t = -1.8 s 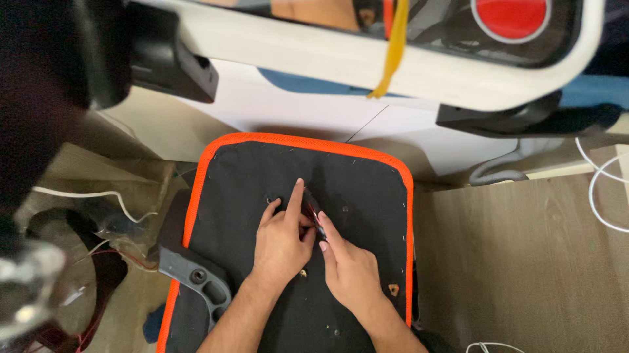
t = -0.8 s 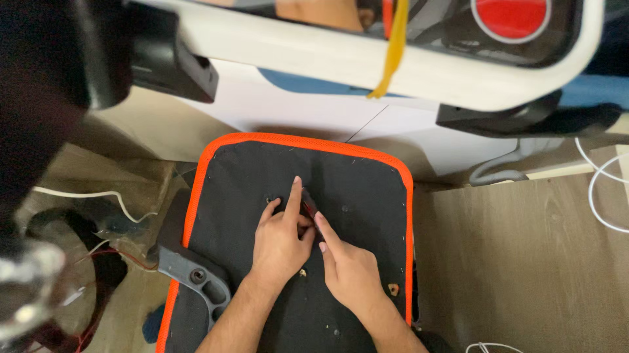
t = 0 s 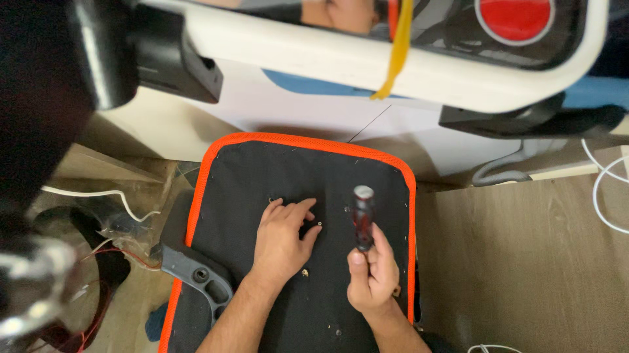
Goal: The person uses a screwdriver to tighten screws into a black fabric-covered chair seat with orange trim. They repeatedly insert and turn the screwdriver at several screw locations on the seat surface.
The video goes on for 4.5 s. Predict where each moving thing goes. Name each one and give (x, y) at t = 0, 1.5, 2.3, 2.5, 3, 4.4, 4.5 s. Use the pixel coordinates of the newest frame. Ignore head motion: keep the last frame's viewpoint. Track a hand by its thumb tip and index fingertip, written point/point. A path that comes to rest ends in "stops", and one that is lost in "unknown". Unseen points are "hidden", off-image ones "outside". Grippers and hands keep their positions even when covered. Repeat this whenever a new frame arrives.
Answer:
red and black screwdriver: (364, 229) (349, 233) (346, 234) (331, 235) (331, 233) stops
left hand: (317, 230)/(315, 201) (317, 230)/(314, 225) stops
right hand: (356, 252)/(371, 223) (346, 253)/(361, 218) (342, 254)/(353, 221) (332, 259)/(340, 222) (335, 256)/(339, 224) stops

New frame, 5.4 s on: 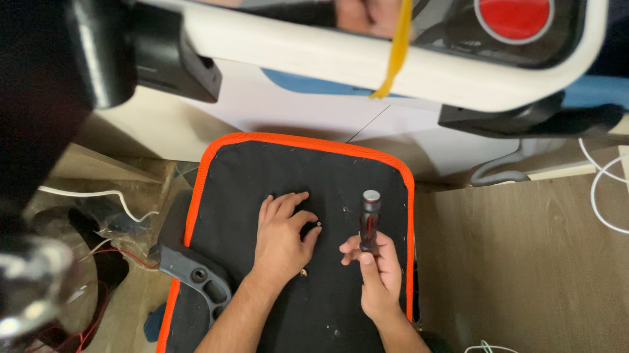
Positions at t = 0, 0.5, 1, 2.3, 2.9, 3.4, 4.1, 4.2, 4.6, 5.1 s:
red and black screwdriver: (369, 229) (388, 250) (373, 248) (352, 219) (347, 212) (350, 213) (353, 214) (354, 215) (356, 220) (354, 221)
left hand: (315, 231)/(313, 221) (316, 230)/(314, 221) (316, 230)/(316, 220) (318, 226)/(319, 221) (318, 227)/(319, 218) (318, 227)/(323, 218) stops
right hand: (364, 252)/(360, 235) (366, 247)/(369, 234) (348, 243)/(354, 228) (325, 219)/(335, 206) (325, 219)/(333, 209) (333, 222)/(332, 208) (338, 223)/(331, 203) (334, 222)/(330, 208) (330, 223)/(337, 211) (328, 222)/(336, 212)

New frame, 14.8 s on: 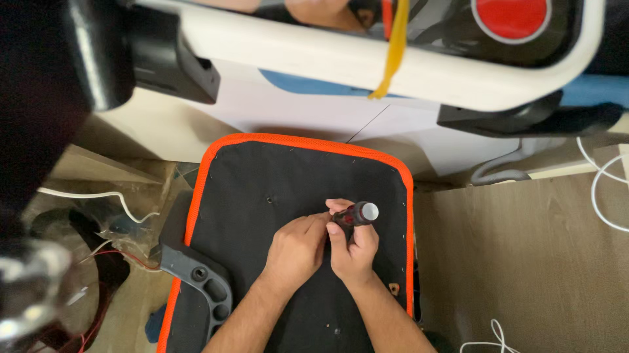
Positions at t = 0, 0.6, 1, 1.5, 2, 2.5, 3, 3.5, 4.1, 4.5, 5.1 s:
red and black screwdriver: (354, 216) (348, 222) (343, 221) (350, 217) (348, 221) (351, 221) (338, 230) (337, 227) (337, 236) (332, 230) (330, 227)
right hand: (330, 222)/(336, 209) (325, 226)/(330, 211) (323, 226)/(329, 210) (333, 225)/(335, 209) (324, 222)/(336, 209) (324, 223)/(337, 214) (319, 226)/(327, 218) (325, 227)/(327, 220) (324, 226)/(326, 224) (325, 231)/(322, 221) (328, 232)/(325, 219)

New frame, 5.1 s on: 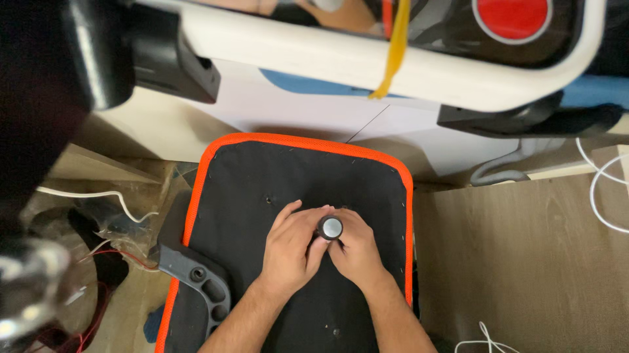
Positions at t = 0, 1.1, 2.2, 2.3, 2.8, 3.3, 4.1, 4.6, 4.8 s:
red and black screwdriver: (329, 227) (319, 239) (337, 232) (336, 230) (340, 234) (333, 233) (344, 228) (352, 225) (352, 223)

